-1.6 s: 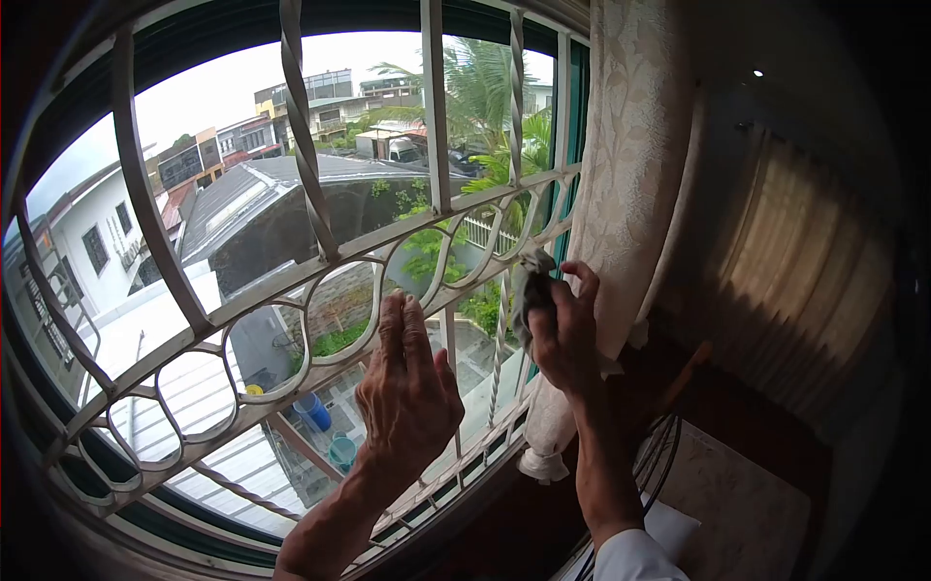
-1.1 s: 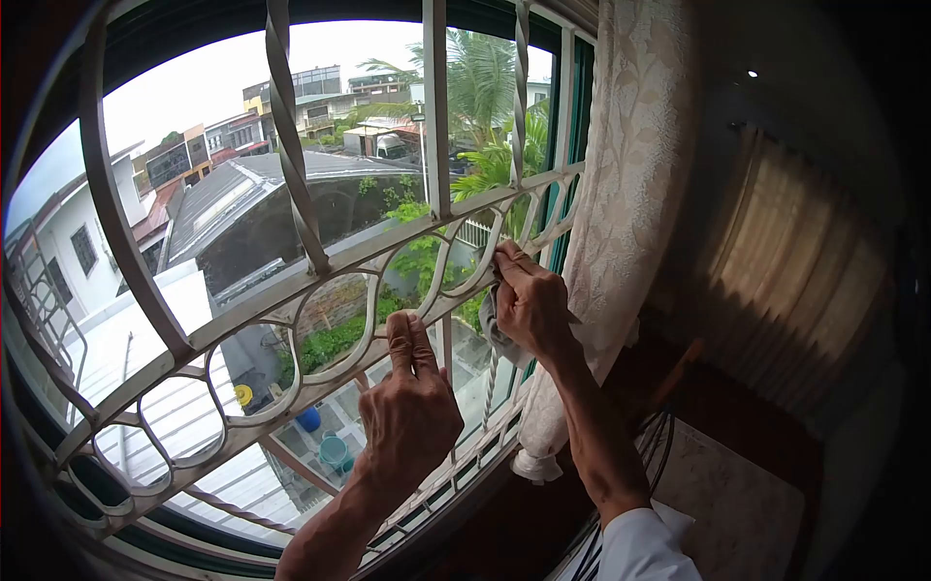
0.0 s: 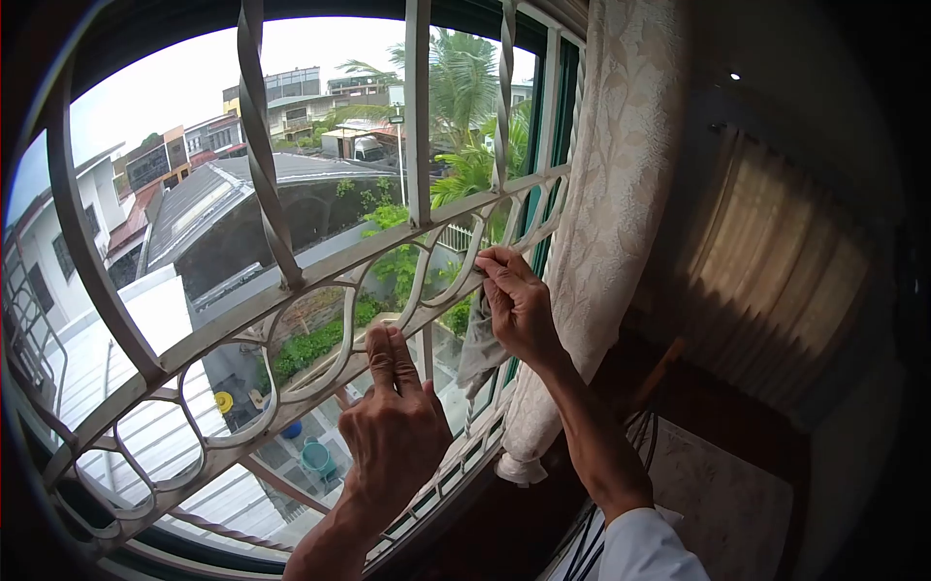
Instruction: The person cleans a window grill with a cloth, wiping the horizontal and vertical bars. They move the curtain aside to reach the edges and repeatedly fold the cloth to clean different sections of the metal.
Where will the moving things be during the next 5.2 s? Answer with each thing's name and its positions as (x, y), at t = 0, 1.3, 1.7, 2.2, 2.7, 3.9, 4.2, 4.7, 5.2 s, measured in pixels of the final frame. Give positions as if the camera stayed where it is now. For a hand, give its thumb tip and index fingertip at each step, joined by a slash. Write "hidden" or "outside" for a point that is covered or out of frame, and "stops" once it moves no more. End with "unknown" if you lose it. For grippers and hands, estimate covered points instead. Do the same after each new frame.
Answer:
grey cleaning cloth: (480, 337) (525, 306) (537, 278) (582, 258) (569, 255) (543, 277) (569, 253) (577, 202) (587, 207)
knotted cream leaf-patterned curtain: (611, 203) (611, 203) (623, 206) (650, 196) (646, 186) (636, 196) (645, 200) (643, 187) (653, 184)
left hand: (424, 386)/(391, 328) (488, 312)/(481, 274) (490, 318)/(483, 275) (487, 314)/(480, 265) (489, 312)/(482, 265) (488, 307)/(481, 265) (486, 307)/(481, 267) (518, 307)/(513, 263) (546, 199)/(536, 196)
right hand: (489, 278)/(476, 261) (547, 260)/(536, 246) (547, 233)/(538, 219) (596, 232)/(595, 218) (571, 211)/(563, 201) (561, 228)/(558, 217) (577, 207)/(572, 194) (589, 160)/(589, 151) (583, 162)/(575, 155)

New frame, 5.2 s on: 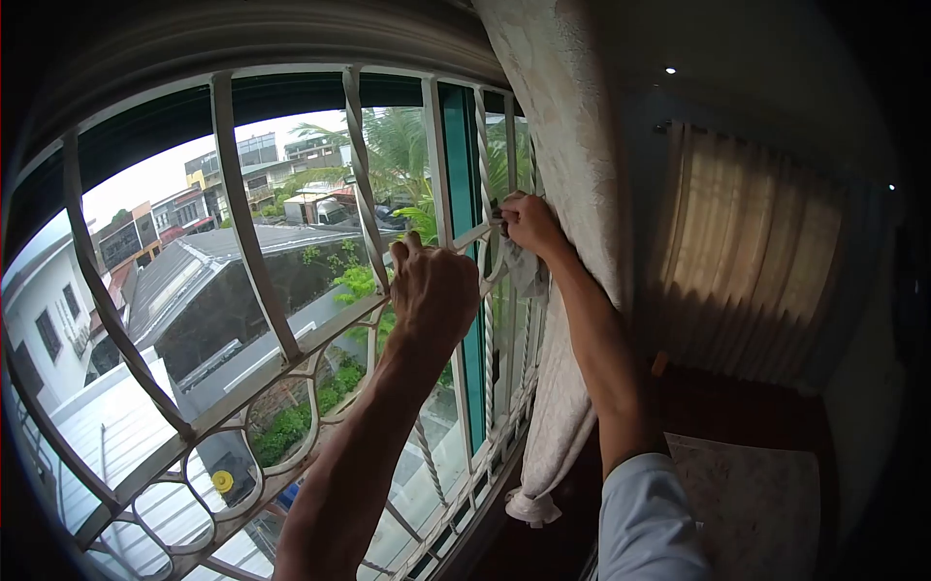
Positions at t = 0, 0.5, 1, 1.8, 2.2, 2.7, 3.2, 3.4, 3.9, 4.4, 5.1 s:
grey cleaning cloth: (521, 261) (525, 269) (489, 290) (484, 308) (480, 323) (463, 331) (464, 445) (476, 492) (429, 565) (434, 573) (449, 522)
knotted cream leaf-patterned curtain: (585, 225) (590, 225) (571, 229) (569, 236) (577, 243) (552, 254) (517, 288) stops
left hand: (455, 279)/(446, 277) (447, 276)/(442, 273) (447, 270)/(441, 266) (446, 265)/(444, 258) (383, 306)/(387, 257) (360, 330)/(362, 295) (366, 341)/(374, 298) (436, 507)/(426, 490) (376, 529)/(386, 526) (395, 525)/(377, 508) (431, 553)/(449, 517)
right hand: (508, 214)/(500, 208) (510, 212)/(500, 208) (478, 218)/(471, 212) (458, 236)/(445, 228) (475, 254)/(462, 239) (417, 262)/(409, 253) (482, 377)/(453, 364) (517, 445)/(471, 429) (487, 554)/(477, 518) (469, 567)/(454, 555) (439, 538)/(440, 494)

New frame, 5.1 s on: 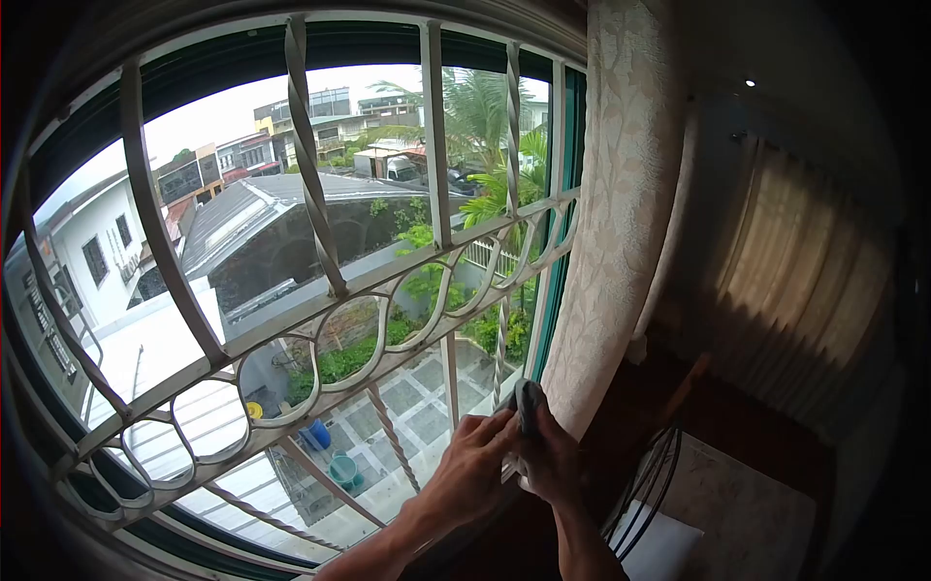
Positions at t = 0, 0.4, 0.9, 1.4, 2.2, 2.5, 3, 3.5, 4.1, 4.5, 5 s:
grey cleaning cloth: (524, 421) (522, 256) (510, 315) (520, 286) (476, 305) (405, 353) (397, 361) (467, 328) (454, 458) (424, 508) (268, 413)
left hand: (501, 450)/(531, 408) (336, 334)/(340, 266) (342, 317)/(346, 262) (338, 331)/(345, 265) (334, 336)/(337, 267) (288, 351)/(284, 285) (317, 343)/(313, 280) (304, 354)/(300, 287) (400, 453)/(389, 453) (398, 476)/(395, 467) (285, 444)/(257, 401)
right hand: (508, 440)/(516, 400) (502, 194)/(514, 173) (484, 237)/(466, 225) (479, 215)/(463, 217) (489, 238)/(471, 206) (362, 283)/(347, 275) (390, 286)/(364, 270) (473, 247)/(459, 218) (477, 416)/(476, 407) (426, 455)/(437, 442) (374, 410)/(370, 374)

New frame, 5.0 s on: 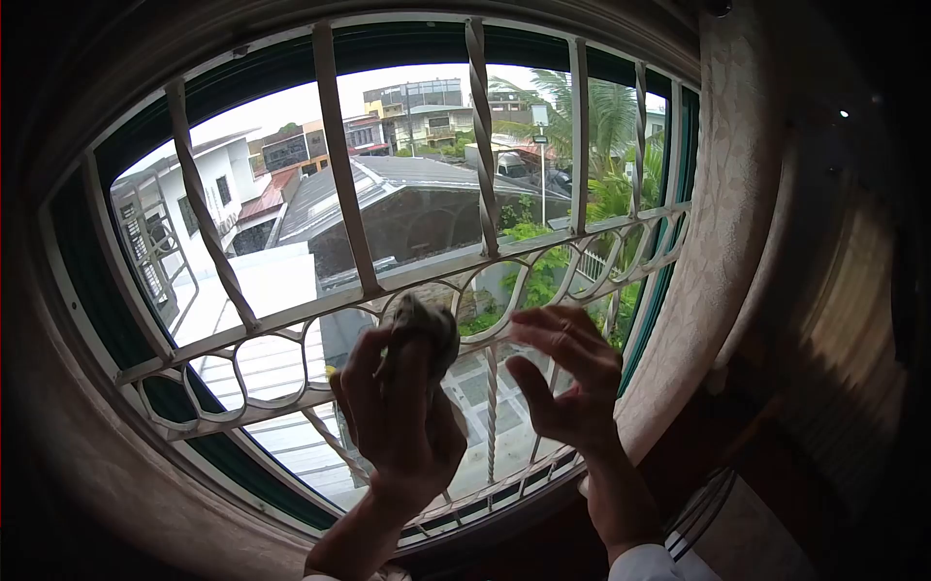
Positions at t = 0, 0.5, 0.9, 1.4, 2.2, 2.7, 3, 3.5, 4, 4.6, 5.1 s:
grey cleaning cloth: (425, 341) (420, 269) (406, 270) (397, 304) (314, 303) (297, 338) (240, 329) (210, 342) (208, 336) (150, 369) (177, 416)
left hand: (428, 374)/(423, 327) (415, 301)/(413, 267) (379, 313)/(392, 280) (380, 329)/(389, 285) (302, 332)/(306, 296) (296, 362)/(292, 318) (231, 336)/(231, 314) (200, 351)/(197, 330) (203, 355)/(207, 315) (141, 380)/(139, 343) (141, 399)/(139, 355)
right hand: (509, 359)/(514, 326) (523, 282)/(518, 238) (513, 282)/(521, 244) (526, 276)/(524, 247) (526, 274)/(520, 247) (527, 270)/(520, 246) (455, 318)/(441, 272) (425, 305)/(413, 277) stops

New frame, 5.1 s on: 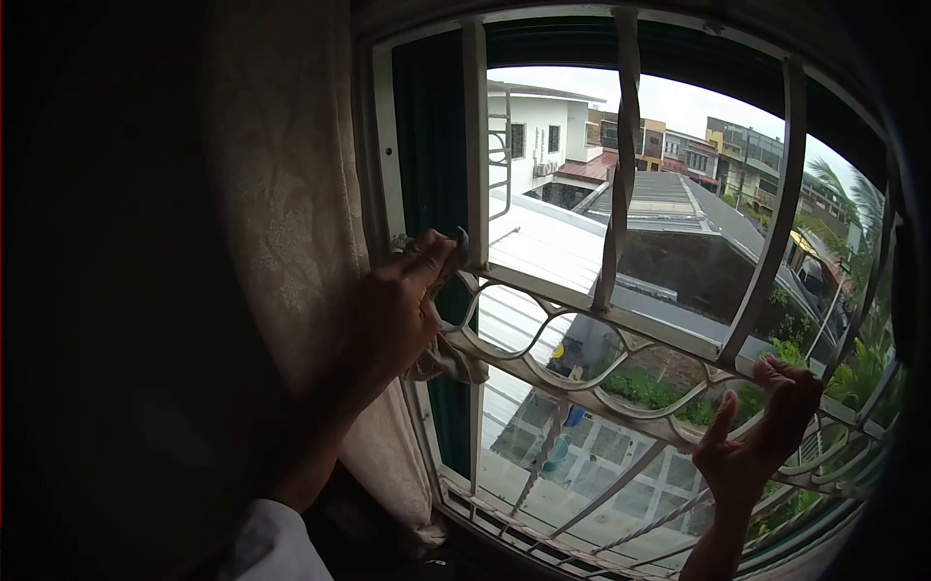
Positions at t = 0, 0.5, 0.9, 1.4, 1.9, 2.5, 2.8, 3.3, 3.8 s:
grey cleaning cloth: (444, 312) (428, 272) (481, 219) (444, 257) (487, 491) (557, 549) (563, 568) (556, 572) (573, 563)
left hand: (416, 273)/(445, 236) (420, 249)/(431, 212) (482, 226)/(527, 206) (429, 231)/(454, 187) (481, 446)/(495, 425) (526, 530)/(535, 509) (523, 511)/(542, 503) (573, 539)/(561, 546) (582, 539)/(581, 534)
right hand: (740, 396)/(760, 369) (740, 397)/(760, 368) (744, 401)/(761, 371) (743, 402)/(758, 375) (707, 457)/(744, 426) (613, 538)/(605, 540) (625, 555)/(614, 555) outside/(607, 567) outside/(600, 576)

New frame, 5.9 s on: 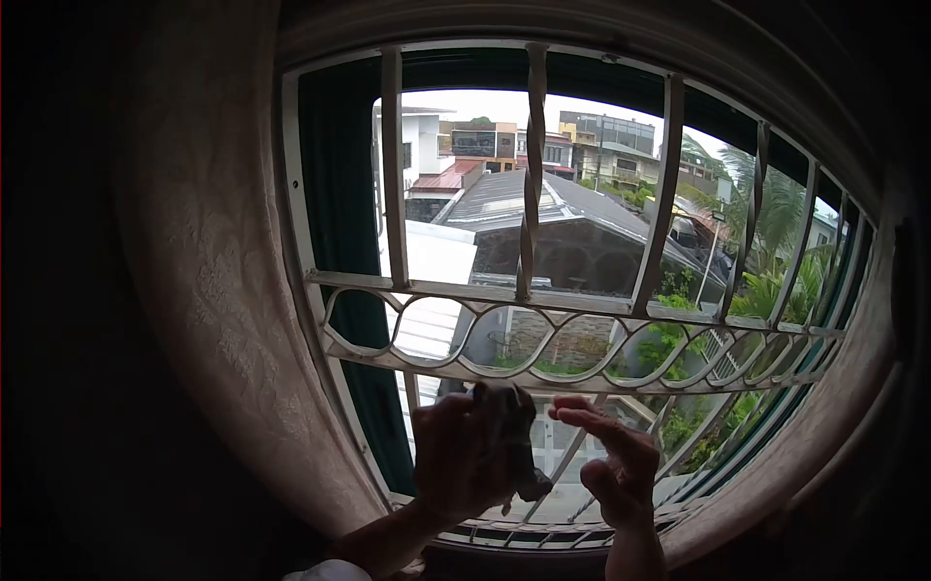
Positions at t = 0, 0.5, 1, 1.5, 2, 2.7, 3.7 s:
grey cleaning cloth: (506, 436) (416, 173) (429, 140) (393, 293) (412, 209) (545, 287) (586, 378)
left hand: (543, 458)/(495, 393) (405, 157)/(390, 100) (398, 99)/(394, 49) (381, 270)/(386, 229) (388, 163)/(391, 107) (537, 274)/(546, 214) (594, 380)/(597, 316)
right hand: (580, 463)/(575, 410) (509, 308)/(534, 274) (511, 319)/(534, 287) (508, 322)/(531, 288) (507, 324)/(533, 289) (559, 354)/(577, 296) (594, 425)/(626, 340)

